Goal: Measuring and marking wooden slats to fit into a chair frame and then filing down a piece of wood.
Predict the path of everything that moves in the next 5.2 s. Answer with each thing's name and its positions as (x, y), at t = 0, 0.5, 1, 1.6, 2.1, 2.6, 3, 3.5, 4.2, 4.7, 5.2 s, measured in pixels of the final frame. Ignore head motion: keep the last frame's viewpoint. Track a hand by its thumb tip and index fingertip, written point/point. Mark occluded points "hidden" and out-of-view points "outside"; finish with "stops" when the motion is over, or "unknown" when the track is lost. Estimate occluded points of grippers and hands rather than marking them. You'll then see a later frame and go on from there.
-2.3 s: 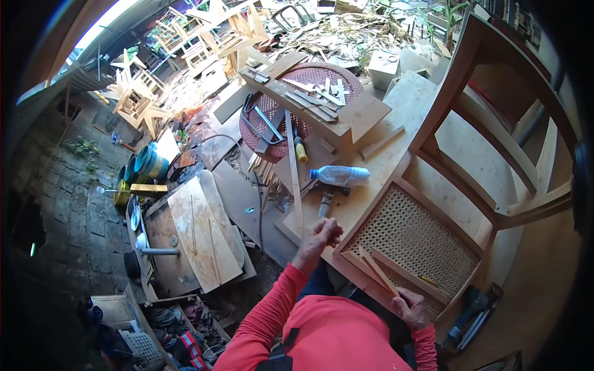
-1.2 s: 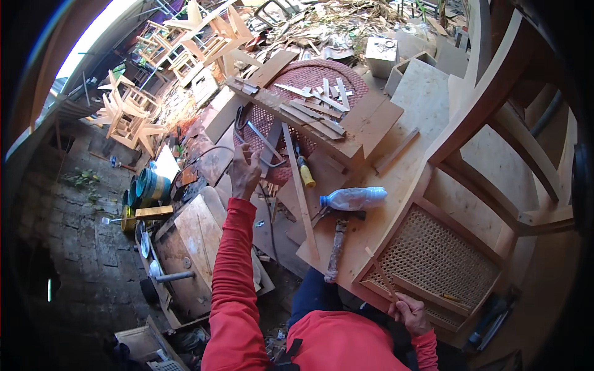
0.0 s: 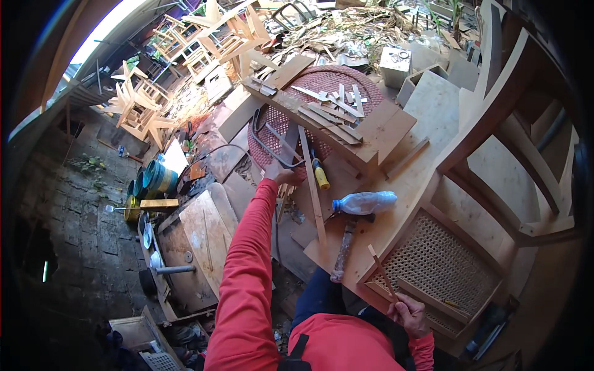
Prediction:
thin mitred wooden slat: (390, 288) (393, 267) (297, 180) (303, 172) (308, 168) (313, 156) (319, 283) (334, 286) (327, 286) stops
flat wooden sanding block: (287, 150) (289, 153) (290, 155) (294, 159) (288, 174) (256, 209) (275, 278) (288, 278) (288, 258) (284, 264) (293, 259)
long pale wooden strip: (312, 185) (312, 185) (312, 185) (312, 185) (312, 185) (322, 209) (315, 215) stops
left hand: (293, 171)/(279, 166) (287, 181)/(274, 169) (294, 184)/(279, 170) (299, 192)/(288, 179) (289, 194)/(275, 186) (263, 233)/(253, 227) (274, 289)/(269, 274) (288, 289)/(282, 272) (285, 259)/(283, 245) (282, 265)/(278, 253) (290, 263)/(288, 247)
right hand: (398, 302)/(390, 294) (398, 277)/(391, 269) (288, 189)/(289, 180) (290, 179)/(289, 177) (295, 175)/(295, 170) (288, 164)/(291, 146) (311, 286)/(311, 275) (327, 283)/(327, 284) (321, 285)/(324, 283) stops

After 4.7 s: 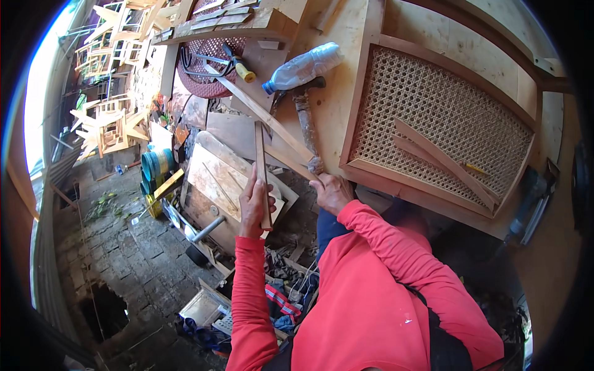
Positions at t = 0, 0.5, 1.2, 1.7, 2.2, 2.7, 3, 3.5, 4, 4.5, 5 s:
flat wooden sanding block: (263, 176) (263, 168) (263, 168) (264, 182) (263, 168) (256, 174) (261, 173) (267, 167) (263, 171) (248, 165) (260, 168)
left hand: (260, 178)/(256, 167) (261, 173)/(257, 157) (260, 176)/(257, 162) (263, 179)/(258, 167) (263, 175)/(257, 161) (248, 175)/(264, 171) (251, 179)/(267, 171) (259, 168)/(270, 162) (263, 168)/(257, 155) (249, 162)/(250, 152) (259, 167)/(257, 153)

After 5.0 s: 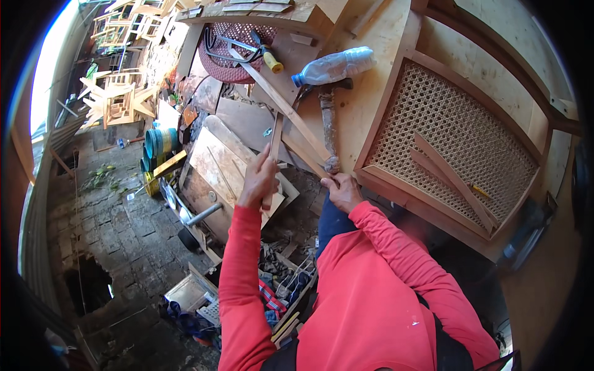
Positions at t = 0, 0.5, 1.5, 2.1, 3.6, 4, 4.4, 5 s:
thin mitred wooden slat: (332, 183) (331, 184) (328, 184) (329, 184) (334, 193) (327, 191) (483, 111) (481, 112)
flat wooden sanding block: (273, 160) (278, 160) (274, 159) (272, 159) (262, 187) (262, 199) (280, 191) (292, 190)
left hand: (272, 158)/(271, 144) (277, 166)/(270, 151) (274, 165)/(269, 150) (275, 170)/(266, 155) (259, 183)/(254, 177) (250, 206)/(262, 199) (278, 202)/(272, 186) (291, 207)/(284, 187)
right hand: (323, 179)/(326, 178) (321, 179)/(325, 181) (318, 180)/(321, 178) (319, 180)/(323, 179) (320, 193)/(325, 191) (299, 184)/(300, 173) (466, 109)/(470, 96) (471, 111)/(474, 102)

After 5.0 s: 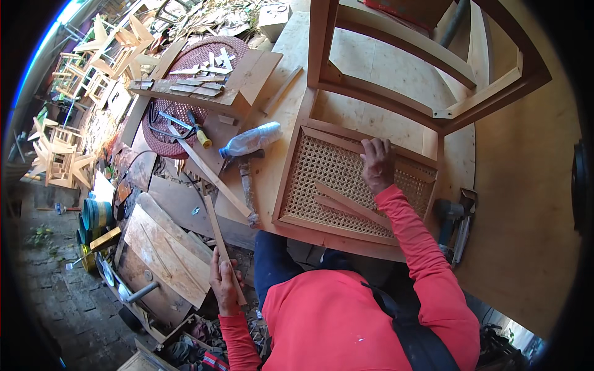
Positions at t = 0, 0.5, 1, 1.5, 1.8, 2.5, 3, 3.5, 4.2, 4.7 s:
flat wooden sanding block: (224, 249) (228, 237) (236, 222) (244, 227) (233, 248) (203, 189) (272, 105) (242, 67) (243, 79) (243, 79)
longer curved wooden slat: (362, 210) (362, 210) (362, 210) (362, 210) (362, 210) (362, 210) (362, 210) (362, 210) (366, 211) (377, 197)
left hand: (225, 262)/(216, 247) (234, 265)/(222, 247) (241, 259)/(230, 238) (252, 264)/(237, 242) (245, 275)/(230, 256) (218, 210)/(194, 200) (276, 124)/(263, 107) (266, 76)/(242, 72) (291, 164)/(299, 156) (323, 210)/(329, 202)
right hand: (364, 154)/(364, 146) (363, 151)/(366, 144) (361, 153)/(363, 145) (364, 151)/(370, 139) (380, 174)/(392, 156) (386, 216)/(392, 204) (401, 240)/(407, 232) (404, 253)/(407, 247) (387, 242)/(396, 229) (398, 221)/(403, 211)

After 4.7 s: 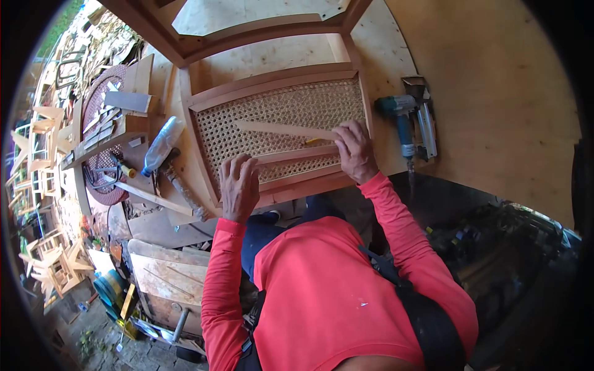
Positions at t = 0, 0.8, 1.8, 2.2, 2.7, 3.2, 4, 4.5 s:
longer curved wooden slat: (297, 131) (303, 148) (299, 157) (305, 159) (313, 156) (315, 136) (302, 127) (302, 127)
left hand: (254, 171)/(254, 160) (262, 172)/(257, 156) (274, 217)/(276, 207) (262, 215)/(264, 207) (264, 214)/(266, 206) (267, 219)/(269, 212) (268, 218)/(270, 212) (272, 219)/(274, 211)
right hand: (338, 142)/(337, 131) (326, 147)/(324, 133) (319, 157)/(309, 144) (313, 162)/(303, 153) (307, 158)/(301, 149) (312, 136)/(307, 130) (378, 139)/(382, 135) (340, 153)/(338, 145)

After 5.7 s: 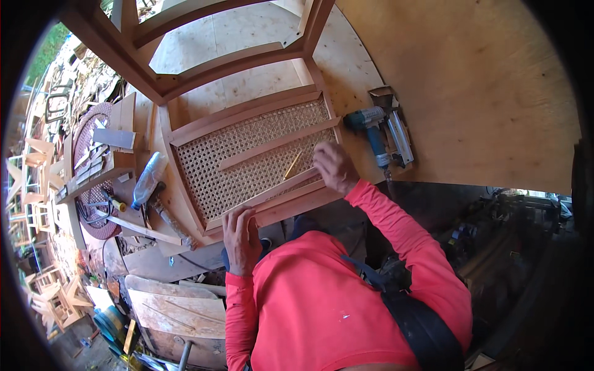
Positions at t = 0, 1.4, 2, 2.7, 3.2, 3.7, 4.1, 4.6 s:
thin mitred wooden slat: (274, 192) (236, 194) (264, 163) (207, 149) (219, 166) (265, 168) (255, 175) (241, 178)
short yellow pencil: (293, 164) (306, 182) (319, 155) (319, 130) (318, 113) (316, 121) (323, 123) (323, 124)
left hand: (253, 219)/(253, 211) (225, 212)/(223, 205) (257, 179)/(259, 168) (202, 161)/(204, 152) (217, 170)/(218, 164) (260, 177)/(264, 163) (254, 181)/(258, 171) (236, 190)/(238, 178)
right hand: (318, 163)/(316, 155) (310, 171)/(309, 166) (335, 152)/(327, 142) (316, 127)/(311, 114) (325, 117)/(321, 106) (324, 120)/(321, 111) (331, 125)/(328, 116) (328, 128)/(326, 120)

